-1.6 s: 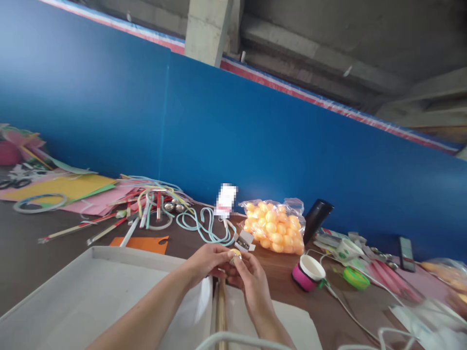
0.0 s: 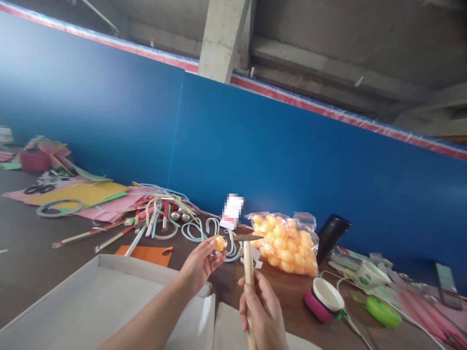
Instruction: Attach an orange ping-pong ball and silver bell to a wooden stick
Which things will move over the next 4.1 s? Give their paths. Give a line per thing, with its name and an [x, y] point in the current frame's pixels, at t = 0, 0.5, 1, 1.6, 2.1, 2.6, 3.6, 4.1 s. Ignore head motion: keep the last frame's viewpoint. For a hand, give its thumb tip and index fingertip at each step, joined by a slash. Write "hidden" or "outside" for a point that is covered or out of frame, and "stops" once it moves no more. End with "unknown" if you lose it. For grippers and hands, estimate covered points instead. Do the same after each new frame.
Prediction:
small hammer with wooden handle: [250, 280] [247, 281] [242, 282] [244, 283] [243, 284] [241, 285] stops
right hand: [248, 281]/[243, 274] [245, 285]/[242, 268] [241, 285]/[237, 272] [242, 285]/[238, 270] [241, 285]/[239, 269] [240, 286]/[237, 270] [242, 290]/[241, 269] [239, 290]/[238, 270]

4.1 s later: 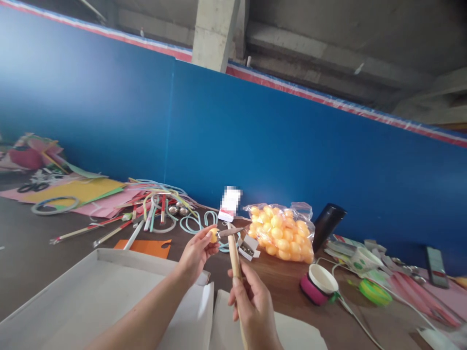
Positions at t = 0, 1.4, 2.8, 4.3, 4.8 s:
small hammer with wooden handle: [236, 273] [239, 273] [236, 275] [224, 298] [221, 317]
right hand: [237, 277]/[236, 259] [238, 277]/[237, 259] [236, 280]/[234, 259] [223, 291]/[218, 280] [235, 277]/[228, 274]

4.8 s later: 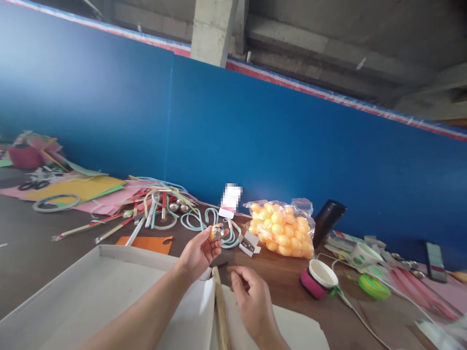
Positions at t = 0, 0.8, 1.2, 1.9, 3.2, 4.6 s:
orange ball with shiny silver cap: [217, 232] [239, 259] [238, 263] [260, 253] [241, 256] [240, 258]
left hand: [212, 228]/[220, 226] [235, 251]/[245, 253] [232, 242]/[233, 244] [255, 241]/[250, 236] [234, 255]/[236, 253] [234, 256]/[233, 260]
right hand: [235, 272]/[229, 269] [241, 262]/[240, 253] [242, 259]/[238, 259] [267, 253]/[262, 252] [245, 258]/[245, 245] [241, 263]/[241, 248]

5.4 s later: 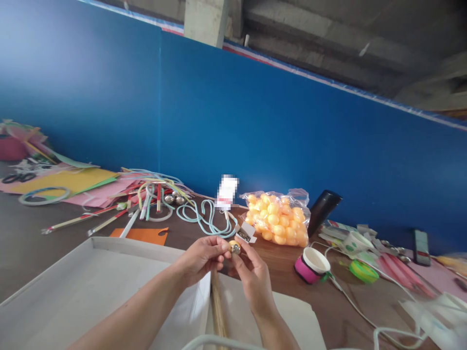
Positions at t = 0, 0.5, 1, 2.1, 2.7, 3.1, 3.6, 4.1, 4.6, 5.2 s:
orange ball with shiny silver cap: [234, 248] [234, 248] [234, 248] [233, 251] [232, 249] [226, 245] [215, 232] [206, 224] [212, 228] [212, 229]
small hammer with wooden handle: [217, 304] [217, 304] [217, 304] [217, 304] [217, 304] [217, 304] [214, 281] [233, 272] [234, 263] [233, 262]
left hand: [228, 247]/[226, 250] [229, 249]/[226, 251] [229, 249]/[226, 251] [230, 248]/[224, 251] [222, 234]/[224, 245] [225, 239]/[229, 244] [214, 228]/[216, 229] [203, 222]/[205, 221] [212, 227]/[211, 225] [214, 228]/[213, 227]
right hand: [236, 253]/[236, 238] [235, 254]/[236, 239] [236, 254]/[236, 239] [235, 258]/[234, 241] [236, 253]/[236, 238] [234, 255]/[234, 241] [221, 297]/[218, 280] [227, 269]/[227, 271] [237, 259]/[231, 243] [234, 259]/[230, 243]

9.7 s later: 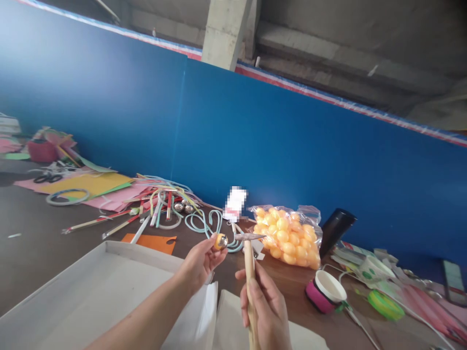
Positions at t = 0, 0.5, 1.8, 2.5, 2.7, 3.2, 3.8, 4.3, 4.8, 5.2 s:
orange ball with shiny silver cap: [221, 241] [221, 243] [222, 243] [219, 242] [216, 239] [218, 239] [238, 271] [241, 266] [233, 270] [237, 270]
small hammer with wooden handle: [250, 278] [244, 281] [243, 282] [249, 282] [247, 290] [233, 307] [237, 308] stops
left hand: [216, 235]/[220, 240] [220, 237]/[221, 242] [219, 239]/[222, 241] [215, 235]/[219, 239] [212, 232]/[217, 240] [213, 232]/[217, 241] [236, 257]/[236, 273] [230, 234]/[233, 230] [218, 221]/[236, 211] [212, 218]/[229, 209]
right hand: [252, 278]/[247, 259] [245, 280]/[242, 260] [243, 282]/[242, 260] [250, 275]/[247, 258] [245, 275]/[242, 264] [236, 285]/[233, 280] [238, 273]/[233, 266] [243, 270]/[239, 263] [232, 273]/[233, 264] [237, 271]/[236, 262]

